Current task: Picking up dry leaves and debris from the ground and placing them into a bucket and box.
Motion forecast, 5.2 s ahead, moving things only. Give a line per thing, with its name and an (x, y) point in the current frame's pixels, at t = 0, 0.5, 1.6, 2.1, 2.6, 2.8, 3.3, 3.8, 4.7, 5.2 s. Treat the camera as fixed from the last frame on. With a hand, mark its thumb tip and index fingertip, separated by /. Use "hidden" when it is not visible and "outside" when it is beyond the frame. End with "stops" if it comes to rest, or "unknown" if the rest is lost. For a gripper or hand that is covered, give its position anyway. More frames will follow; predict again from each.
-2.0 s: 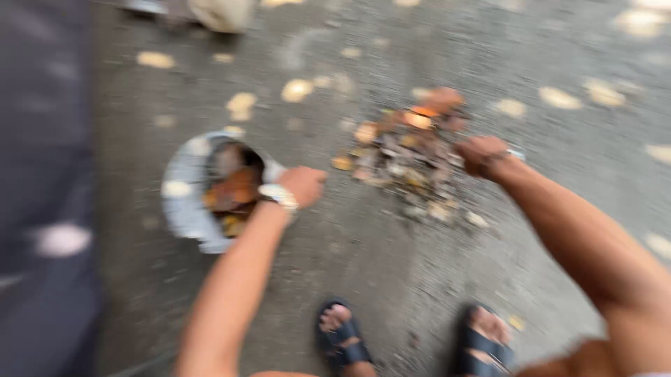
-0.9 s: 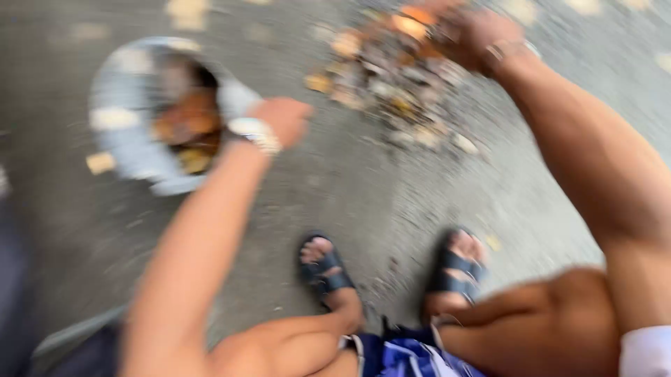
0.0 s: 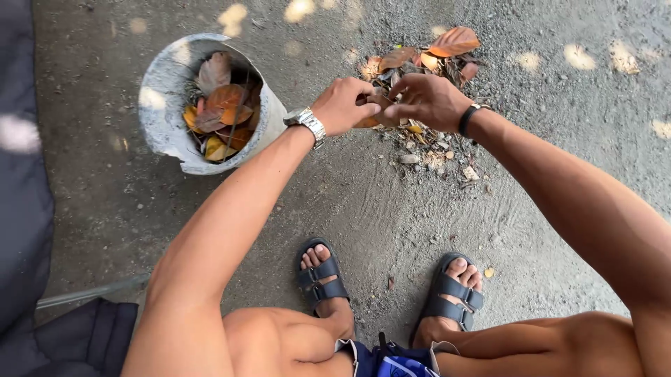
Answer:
large orange leaf: (454, 42) (454, 42) (454, 42) (436, 70) (419, 95) (368, 116) (222, 116) (222, 145) stops
small bunch of brown leaves: (375, 108) (238, 82) (212, 119) (212, 119) (212, 119) (212, 119) (212, 119) (212, 119) (212, 119) hidden
yellow-orange leaves: hidden hidden hidden hidden hidden hidden (375, 69) (375, 69) (389, 41) (239, 54)
handful of gray and red leaves: hidden hidden hidden hidden hidden hidden hidden hidden (419, 31) outside
left hand: (378, 107)/(370, 104) (233, 77)/(224, 78) (329, 161)/(328, 149) (323, 163)/(318, 153) (364, 120)/(364, 97) (358, 113)/(355, 98) (212, 93)/(204, 88) (354, 80)/(354, 63) (382, 63)/(381, 43) (236, 88)/(236, 78)
right hand: (393, 112)/(393, 106) (485, 121)/(491, 113) (480, 84)/(480, 88) (479, 71)/(478, 75) (433, 89)/(418, 95) (379, 115)/(364, 112) (508, 95)/(495, 99) (490, 106)/(495, 111) (416, 76)/(412, 70) (434, 86)/(431, 77)

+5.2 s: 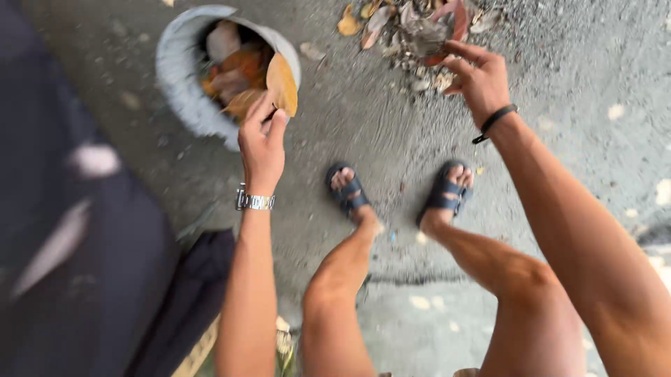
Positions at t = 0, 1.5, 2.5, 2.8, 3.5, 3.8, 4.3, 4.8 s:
handful of gray and red leaves: (438, 31) (226, 58) stops
left hand: (283, 111)/(274, 91) (20, 356)/(67, 340) unknown
right hand: (448, 60)/(446, 43) outside unknown

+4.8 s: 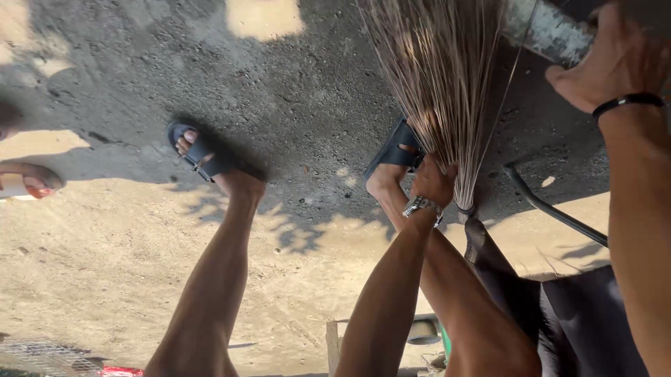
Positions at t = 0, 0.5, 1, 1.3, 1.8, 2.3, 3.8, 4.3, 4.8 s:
stick broom: (442, 89) (433, 82) (480, 82) (441, 61) (439, 145) outside hidden outside outside
white dustpan with wooden handle: (545, 29) (181, 2) (215, 58) (176, 28) outside hidden hidden hidden hidden
left hand: (456, 164)/(434, 156) (279, 280)/(299, 292) (227, 272)/(260, 244) (224, 288)/(251, 253) outside outside unknown
right hand: (562, 64)/(602, 24) (447, 238)/(443, 217) (477, 171)/(508, 161) (468, 203)/(500, 179) outside unknown

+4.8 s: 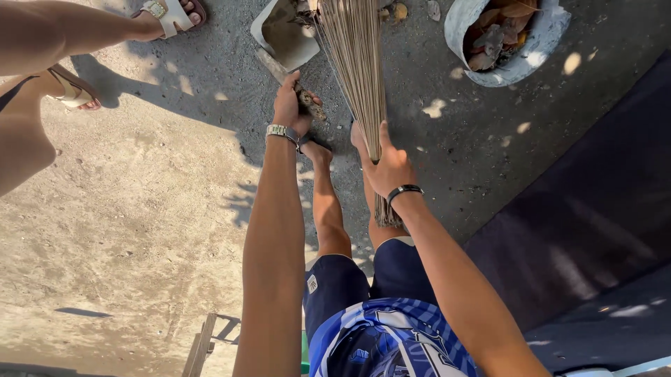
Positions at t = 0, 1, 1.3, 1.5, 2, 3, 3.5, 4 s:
stick broom: (359, 73) (344, 107) (369, 111) (356, 88) (371, 102) (366, 49) (359, 85) (344, 90)
white dustpan with wooden handle: (281, 44) (271, 52) (273, 55) (275, 58) (275, 54) (277, 37) (274, 37) (268, 47)
pile of dry leaves and debris: (390, 10) (390, 10) hidden hidden hidden (310, 6) outside outside
left hand: (295, 71)/(295, 82) (286, 83)/(290, 93) (287, 89)/(286, 101) (288, 90)/(287, 100) (285, 98)/(287, 105) (289, 97)/(292, 108) (283, 96)/(286, 101) (284, 97)/(287, 101)
right hand: (369, 159)/(390, 119) (358, 203)/(381, 161) (378, 205)/(403, 164) (365, 156)/(389, 117) (377, 184)/(402, 142) (381, 146)/(399, 99) (381, 184)/(400, 143) (362, 166)/(376, 125)

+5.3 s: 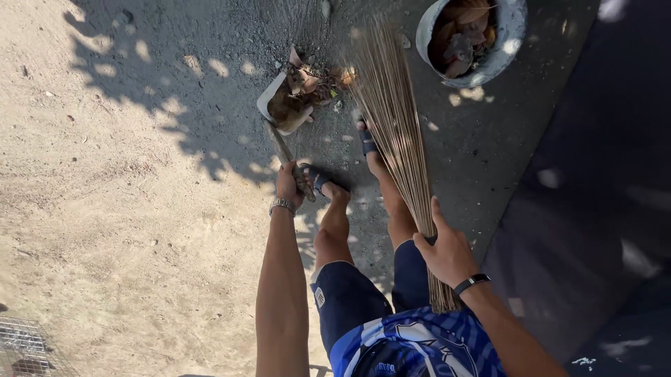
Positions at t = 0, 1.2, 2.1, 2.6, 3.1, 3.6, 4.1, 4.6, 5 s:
stick broom: (401, 147) (317, 178) (306, 176) (273, 186) (282, 146) (325, 194) (420, 262) (454, 249) (475, 226)
white dustpan with wooden handle: (281, 113) (257, 110) (248, 122) (233, 110) (233, 112) (236, 112) (387, 78) (449, 96) (423, 106)
pile of dry leaves and debris: (312, 83) (270, 94) (254, 113) (246, 95) (237, 103) (245, 104) (409, 74) hidden hidden
left hand: (293, 160)/(295, 165) (246, 162)/(247, 165) (232, 173)/(242, 182) (246, 151)/(256, 157) (240, 164)/(250, 170) (211, 198)/(221, 200) (274, 200)/(287, 170) (402, 170)/(415, 122) (379, 205)/(385, 158)
right hand: (417, 235)/(440, 196) (300, 254)/(325, 230) (304, 258)/(332, 225) (294, 263)/(312, 225) (300, 213)/(314, 176) (359, 304)/(376, 260) (388, 361)/(416, 334) (408, 347)/(439, 326) (441, 353)/(473, 324)

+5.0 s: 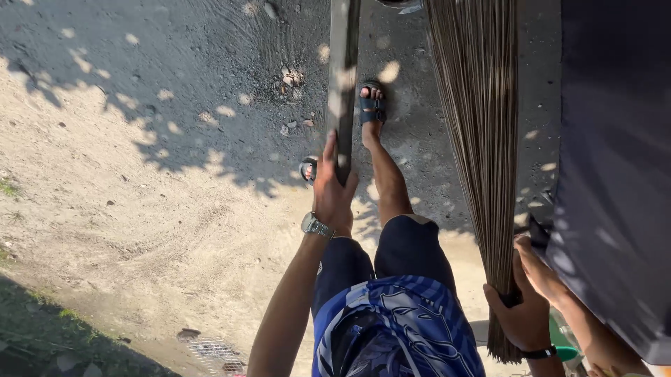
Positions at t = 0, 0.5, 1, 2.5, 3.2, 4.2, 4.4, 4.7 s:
stick broom: (484, 147) (343, 173) (286, 224) (286, 228) (269, 180) (267, 206) (296, 239) (368, 234)
white dustpan with wooden handle: (343, 63) (253, 172) (250, 177) (248, 181) (260, 183) (253, 189) (252, 185) (277, 179)
left hand: (353, 173)/(329, 131) (288, 237)/(282, 227) (277, 206)/(273, 203) (278, 213)/(276, 210) (280, 208)/(289, 208) (275, 212)/(284, 211) (280, 215)/(290, 215) (293, 234)/(305, 234)
right hand: (486, 289)/(517, 250) (376, 245)/(387, 206) (306, 277)/(314, 249) (310, 280)/(317, 250) (301, 217)/(294, 188) (309, 249)/(303, 216) (337, 289)/(339, 253) (390, 298)/(404, 264)

